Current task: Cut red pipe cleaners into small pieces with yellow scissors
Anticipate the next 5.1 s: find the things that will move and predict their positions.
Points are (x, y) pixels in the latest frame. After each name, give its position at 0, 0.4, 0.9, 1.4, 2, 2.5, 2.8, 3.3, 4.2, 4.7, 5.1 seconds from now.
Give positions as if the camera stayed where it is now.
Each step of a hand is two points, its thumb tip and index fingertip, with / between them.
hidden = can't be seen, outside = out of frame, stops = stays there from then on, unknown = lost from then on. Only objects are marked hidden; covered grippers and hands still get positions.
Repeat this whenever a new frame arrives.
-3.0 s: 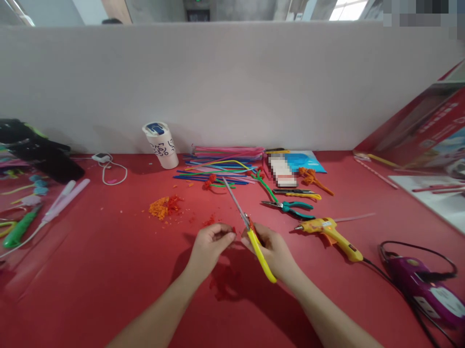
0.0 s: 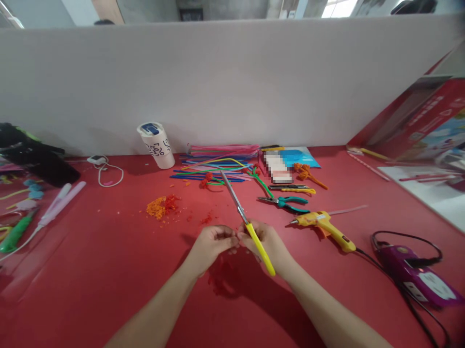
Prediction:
yellow-handled scissors: (246, 222) (240, 232) (237, 237) (237, 238) (240, 233) (250, 215) (246, 221) (241, 231) (235, 237) stops
short red pipe cleaner piece: (237, 235) (214, 215) (206, 212) (204, 210) (209, 212) (238, 233) (237, 234) (214, 213) (204, 211) stops
left hand: (239, 240)/(239, 240) (214, 218)/(215, 218) (208, 215)/(209, 215) (207, 214)/(209, 215) (210, 215)/(212, 216) (235, 235)/(239, 240) (238, 240)/(240, 241) (214, 217)/(216, 217) (205, 214)/(207, 216) stops
right hand: (239, 235)/(242, 238) (237, 243)/(248, 237) (239, 243)/(248, 242) (241, 245)/(249, 242) (238, 241)/(249, 243) (238, 229)/(239, 232) (240, 234)/(242, 236) (241, 240)/(249, 238) (239, 245)/(247, 241) stops

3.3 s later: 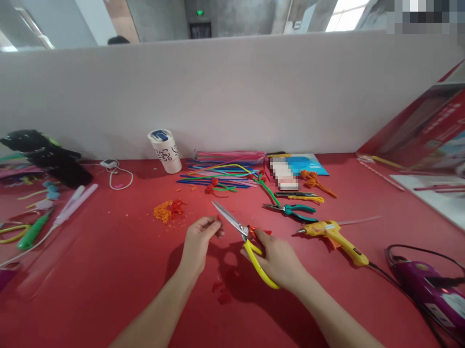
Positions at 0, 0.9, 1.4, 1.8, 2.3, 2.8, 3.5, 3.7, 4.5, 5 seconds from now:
yellow-handled scissors: (246, 239) (240, 245) (240, 244) (240, 245) (245, 241) (255, 232) (268, 220) (268, 220) (257, 232) (252, 239)
short red pipe cleaner piece: (219, 219) (210, 217) (209, 217) (209, 216) (215, 217) (245, 247) hidden hidden hidden hidden
short red pipe cleaner piece: hidden hidden hidden hidden hidden hidden (244, 284) (244, 284) (245, 250) (242, 247)
left hand: (220, 224)/(221, 223) (211, 220)/(213, 222) (211, 220)/(213, 221) (210, 219)/(213, 221) (215, 221)/(217, 222) (244, 247)/(247, 253) (236, 246)/(237, 248) (234, 248)/(237, 249) (244, 255)/(242, 255) (241, 251)/(240, 245)

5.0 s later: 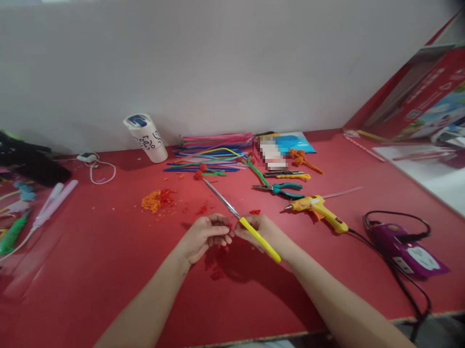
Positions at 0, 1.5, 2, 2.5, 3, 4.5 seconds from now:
yellow-handled scissors: (240, 219) (235, 227) (232, 232) (231, 232) (231, 231) (236, 224)
short red pipe cleaner piece: (231, 227) (209, 208) (204, 208) (203, 208) (202, 208) (212, 208)
left hand: (230, 231)/(229, 226) (207, 209)/(206, 211) (203, 209)/(202, 211) (202, 209)/(202, 210) (202, 209)/(202, 212) (212, 213)/(211, 212)
right hand: (235, 232)/(239, 236) (231, 243)/(241, 247) (228, 246)/(237, 252) (228, 248)/(237, 254) (226, 240)/(243, 248) (234, 235)/(245, 231)

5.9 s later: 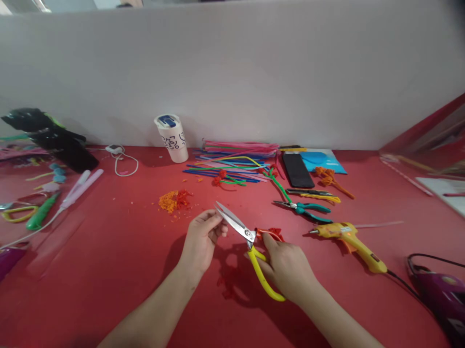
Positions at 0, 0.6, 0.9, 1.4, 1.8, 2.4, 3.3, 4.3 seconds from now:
yellow-handled scissors: (251, 244) (253, 240) (271, 226) (262, 232) (253, 241) (250, 244) (252, 241) (261, 234)
short red pipe cleaner piece: (221, 214) (224, 213) (252, 237) (247, 233) (226, 214) (222, 213) (223, 213) (242, 227)
left hand: (222, 216)/(223, 218) (225, 217)/(226, 219) (252, 240)/(253, 244) (247, 237)/(247, 237) (226, 218)/(226, 219) (223, 215)/(225, 218) (225, 215)/(226, 219) (243, 232)/(242, 232)
right hand: (252, 253)/(263, 248) (255, 246)/(264, 248) (256, 236)/(254, 237) (254, 243)/(263, 246) (249, 253)/(263, 249) (249, 253)/(262, 250) (255, 248)/(265, 253) (257, 243)/(266, 246)

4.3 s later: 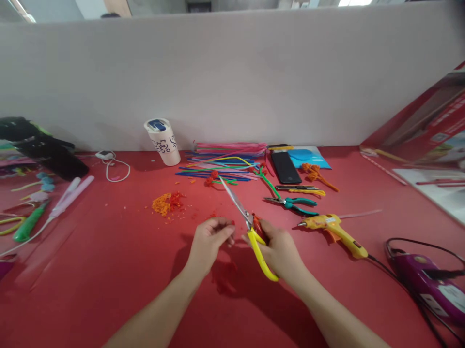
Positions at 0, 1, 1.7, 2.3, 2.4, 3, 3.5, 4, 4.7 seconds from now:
yellow-handled scissors: (251, 229) (242, 238) (244, 238) (246, 231) (249, 226) (254, 224) (243, 239) stops
short red pipe cleaner piece: (232, 223) (211, 210) (211, 209) (220, 214) (227, 219) (240, 234) (214, 212) stops
left hand: (233, 228)/(233, 228) (214, 214)/(214, 215) (213, 213)/(213, 216) (221, 217)/(223, 218) (228, 222)/(229, 223) (241, 237)/(240, 237) (216, 215)/(215, 215) stops
right hand: (248, 238)/(256, 240) (241, 249)/(253, 246) (242, 247)/(256, 247) (245, 239)/(252, 242) (244, 235)/(249, 239) (244, 234)/(253, 239) (241, 248)/(252, 247) stops

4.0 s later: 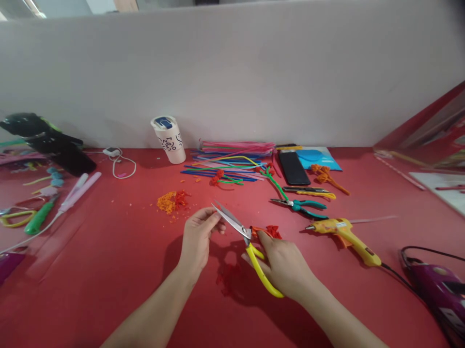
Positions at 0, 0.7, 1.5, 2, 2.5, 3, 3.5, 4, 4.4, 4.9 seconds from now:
yellow-handled scissors: (248, 241) (248, 242) (258, 226) (271, 223) (273, 220) (261, 223) (258, 227) (260, 226) (259, 226) (263, 229)
short red pipe cleaner piece: (219, 212) (218, 212) (235, 221) (249, 235) (250, 234) (249, 235) (246, 236) (241, 228) (248, 239) (238, 223)
left hand: (220, 215)/(220, 214) (220, 215)/(220, 216) (236, 225)/(235, 227) (246, 233)/(249, 244) (248, 238)/(247, 242) (245, 236)/(244, 238) (247, 240)/(247, 241) (242, 232)/(240, 233) (251, 243)/(249, 245) (239, 228)/(236, 228)
right hand: (246, 251)/(259, 250) (247, 251)/(258, 249) (252, 238)/(255, 243) (254, 233)/(256, 240) (255, 229)/(259, 238) (252, 236)/(254, 239) stops

